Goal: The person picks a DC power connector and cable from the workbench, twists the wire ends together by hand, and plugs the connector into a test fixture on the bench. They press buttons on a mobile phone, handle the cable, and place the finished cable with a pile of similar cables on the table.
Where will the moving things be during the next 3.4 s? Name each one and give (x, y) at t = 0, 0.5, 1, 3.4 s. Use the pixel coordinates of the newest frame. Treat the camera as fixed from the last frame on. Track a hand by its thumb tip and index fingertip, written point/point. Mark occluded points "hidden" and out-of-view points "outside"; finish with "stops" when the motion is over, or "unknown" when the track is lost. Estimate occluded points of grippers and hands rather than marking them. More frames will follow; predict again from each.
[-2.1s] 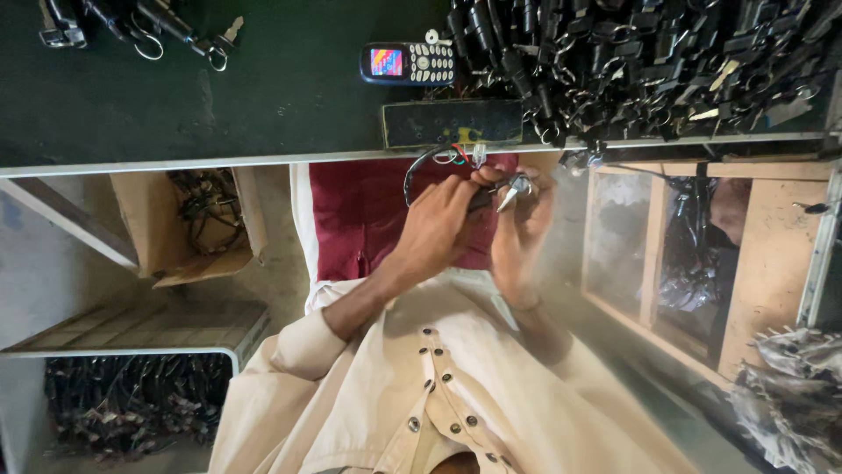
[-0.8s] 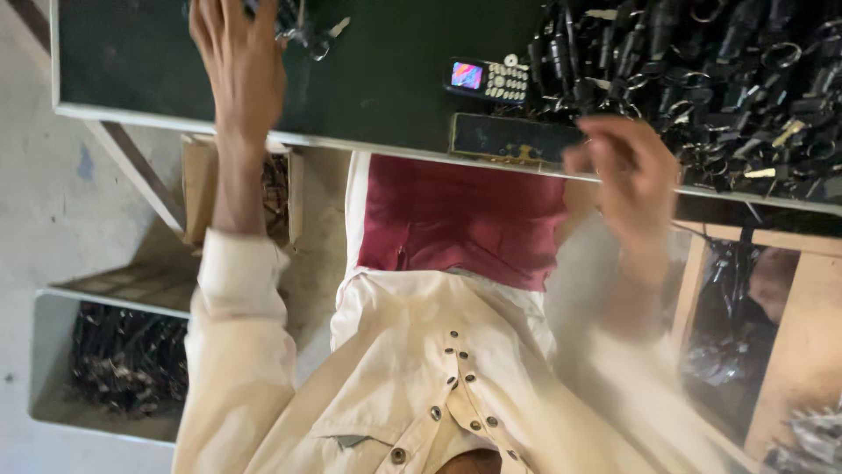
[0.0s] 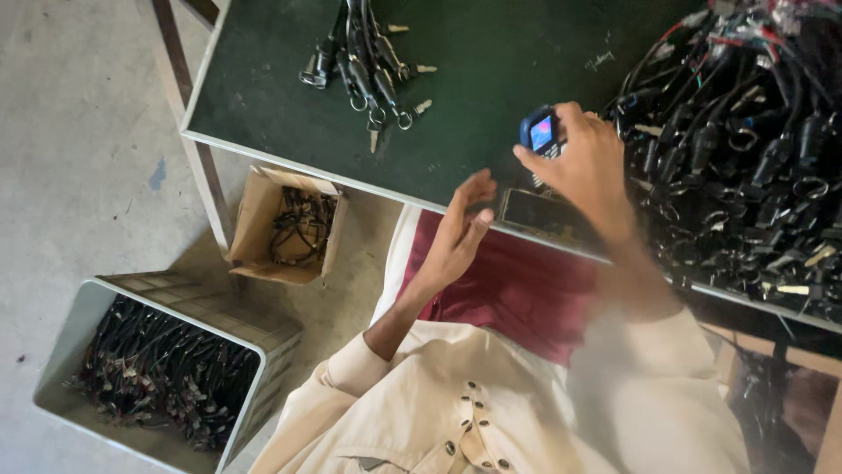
keypad mobile phone: (542, 145) (452, 188) (460, 172) (488, 171)
left hand: (489, 213)/(486, 174) (441, 180)/(435, 161) (446, 179)/(437, 156) (438, 211)/(446, 198)
right hand: (514, 156)/(544, 130) (612, 153)/(608, 148) (563, 150)/(577, 138) outside

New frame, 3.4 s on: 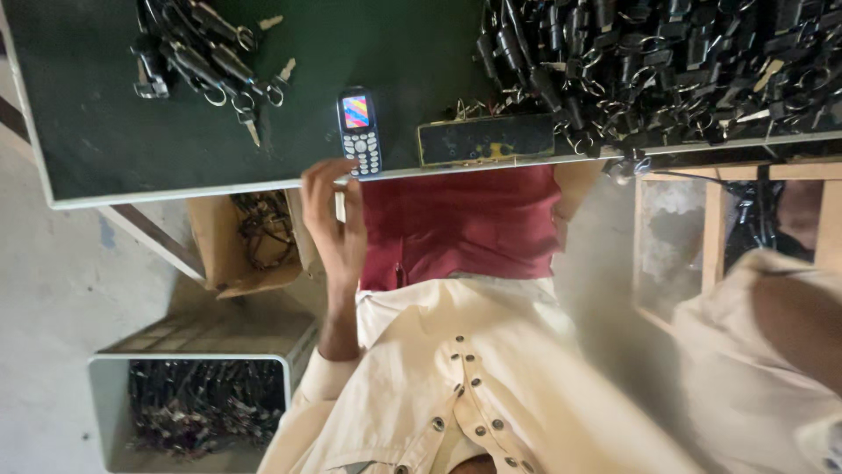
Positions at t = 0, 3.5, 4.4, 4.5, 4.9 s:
black key switch with cable: hidden (695, 38) (546, 190) (526, 202) (561, 188)
left hand: (353, 181)/(355, 165) (390, 172)/(377, 145) (408, 187)/(401, 171) (394, 185)/(384, 167) (382, 166)/(365, 144)
right hand: outside outside (573, 196)/(551, 174) (556, 202)/(535, 182) (581, 188)/(558, 176)

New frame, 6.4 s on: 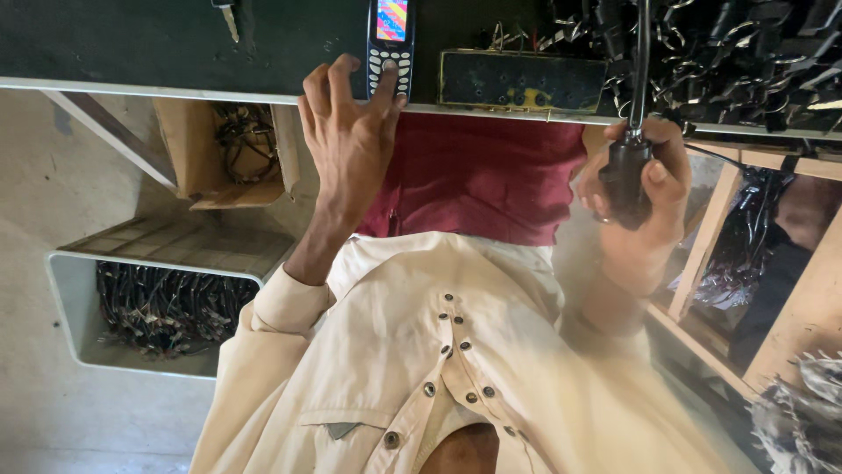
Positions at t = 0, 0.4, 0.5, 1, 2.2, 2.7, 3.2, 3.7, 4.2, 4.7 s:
black key switch with cable: (629, 165) (613, 165) (606, 163) (598, 164) (604, 162) (603, 165) (592, 164) (586, 165) (587, 162) (582, 159)
left hand: (402, 99)/(392, 67) (390, 99)/(381, 73) (387, 103)/(381, 77) (384, 103)/(382, 73) (416, 119)/(406, 73) (388, 103)/(376, 73) (395, 109)/(382, 74) (400, 113)/(386, 71) stops
right hand: (658, 169)/(626, 143) (640, 167)/(614, 141) (635, 167)/(610, 139) (618, 181)/(602, 142) (624, 181)/(609, 143) (621, 183)/(603, 145) (610, 180)/(599, 140) (602, 177)/(585, 141) (605, 176)/(595, 133) (601, 172)/(583, 138)

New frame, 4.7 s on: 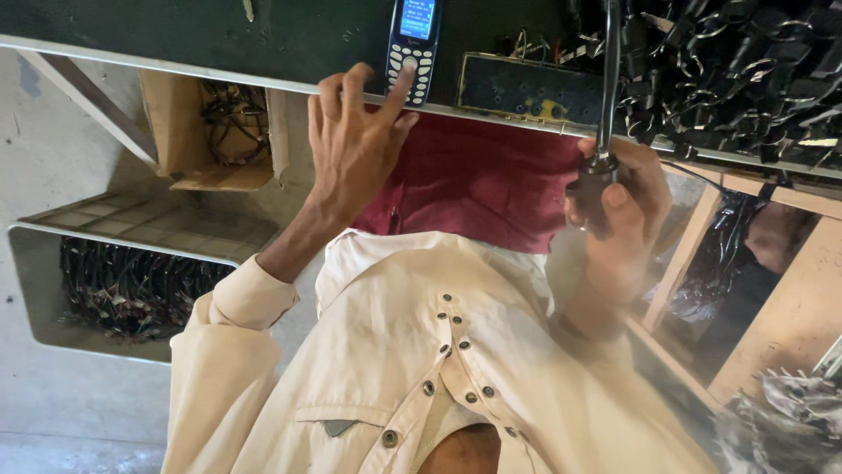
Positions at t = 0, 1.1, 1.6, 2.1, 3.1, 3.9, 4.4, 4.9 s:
black key switch with cable: (596, 175) (594, 182) (589, 186) (447, 199) (518, 209) (513, 189) (507, 187) (502, 189)
left hand: (411, 115)/(406, 68) (399, 102)/(395, 65) (397, 104)/(395, 66) (433, 134)/(446, 103) (508, 195)/(514, 186) (513, 185)/(522, 179) (510, 189)/(516, 186) (506, 190)/(510, 192)
right hand: (616, 191)/(596, 154) (613, 194)/(597, 153) (606, 199)/(592, 153) (467, 239)/(461, 207) (552, 194)/(560, 183) (544, 168)/(541, 158) (526, 183)/(530, 182) (519, 181)/(523, 178)

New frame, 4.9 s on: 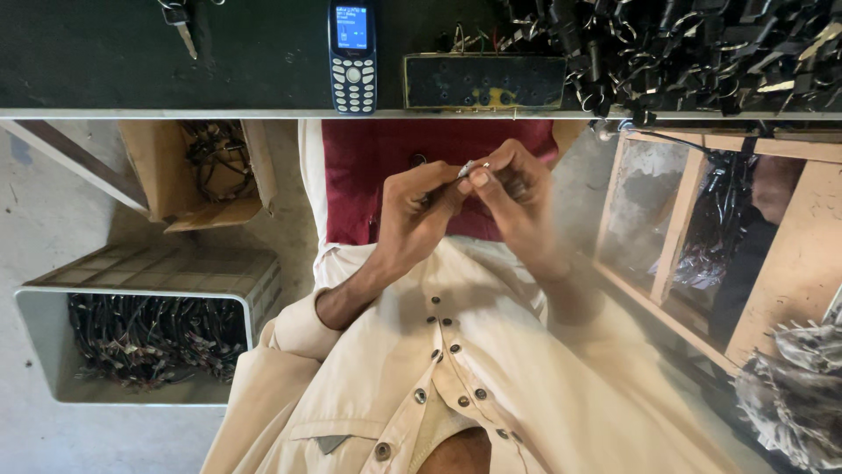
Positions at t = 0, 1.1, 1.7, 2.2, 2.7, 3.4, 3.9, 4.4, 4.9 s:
black key switch with cable: (466, 182) (481, 188) (442, 174) (459, 197) (471, 223) (460, 210) (462, 196) (487, 199) (273, 33)
keys on a ring: hidden hidden hidden hidden hidden hidden (551, 180) (524, 194) hidden
left hand: (468, 182)/(474, 184) (465, 193)/(471, 190) (431, 171)/(437, 189) (145, 169)/(161, 121) (456, 255)/(459, 198) (460, 226)/(449, 193) (478, 215)/(470, 176) (474, 213)/(485, 169) (306, 75)/(311, 32)
right hand: (481, 172)/(485, 168) (474, 177)/(475, 160) (461, 219)/(451, 163) (478, 224)/(462, 199) (495, 237)/(477, 199) (592, 178)/(591, 167) (570, 169)/(602, 119) (535, 173)/(529, 137) (553, 208)/(579, 128)

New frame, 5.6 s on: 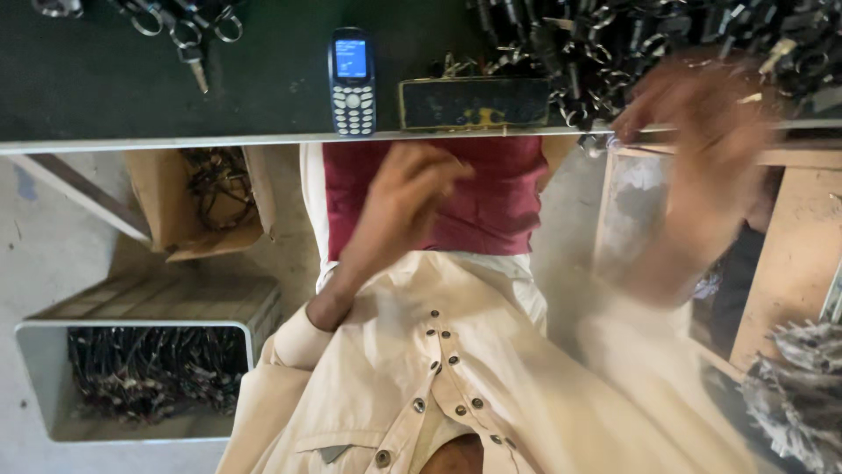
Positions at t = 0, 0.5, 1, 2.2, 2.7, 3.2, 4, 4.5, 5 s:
black key switch with cable: hidden hidden (714, 71) (468, 168) (465, 184) (472, 186) (472, 185) (478, 186) (471, 191)
left hand: (437, 191)/(460, 172) (462, 230)/(476, 221) (455, 192)/(457, 143) (474, 181)/(474, 161) (477, 181)/(473, 184) (474, 187)/(469, 197) (470, 193)/(473, 191) (467, 187)/(477, 191) (472, 196)/(476, 203)

